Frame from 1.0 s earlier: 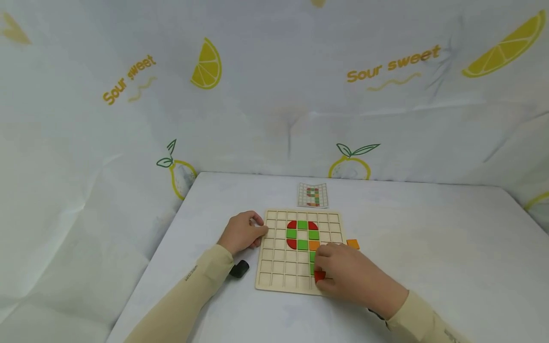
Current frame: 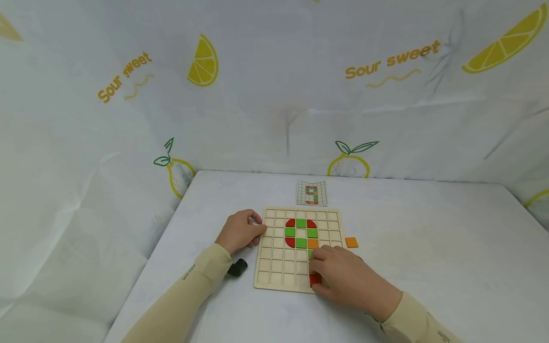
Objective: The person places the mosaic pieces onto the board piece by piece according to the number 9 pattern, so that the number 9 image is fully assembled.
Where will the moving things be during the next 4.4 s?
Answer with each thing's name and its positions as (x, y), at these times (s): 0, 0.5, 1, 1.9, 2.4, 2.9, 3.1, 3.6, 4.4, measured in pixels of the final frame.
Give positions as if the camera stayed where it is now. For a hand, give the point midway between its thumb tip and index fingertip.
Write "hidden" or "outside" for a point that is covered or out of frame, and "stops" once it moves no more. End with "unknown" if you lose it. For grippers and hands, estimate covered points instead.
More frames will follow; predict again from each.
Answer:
orange square mosaic piece: (352, 242) (352, 242) (352, 242) (352, 242) (353, 243) (353, 241) (353, 240) (335, 246) (303, 275)
right hand: (324, 284) (323, 283) (336, 262) (364, 246) (364, 248) (366, 247) (365, 246) (349, 253) (316, 279)

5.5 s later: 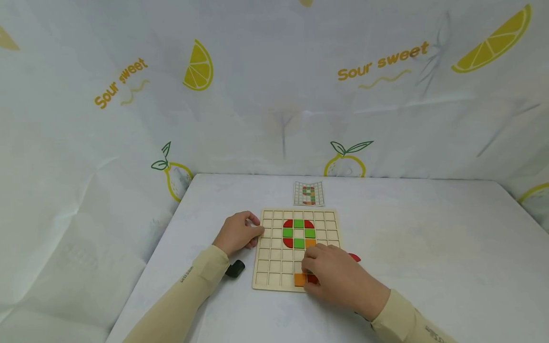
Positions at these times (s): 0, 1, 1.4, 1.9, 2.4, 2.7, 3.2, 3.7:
red quarter-circle mosaic piece: (354, 257) (354, 257) (352, 252) (350, 250) (352, 248) (353, 246) (329, 244) (293, 262)
right hand: (315, 282) (369, 272) (363, 262) (358, 257) (361, 255) (362, 254) (337, 253) (306, 267)

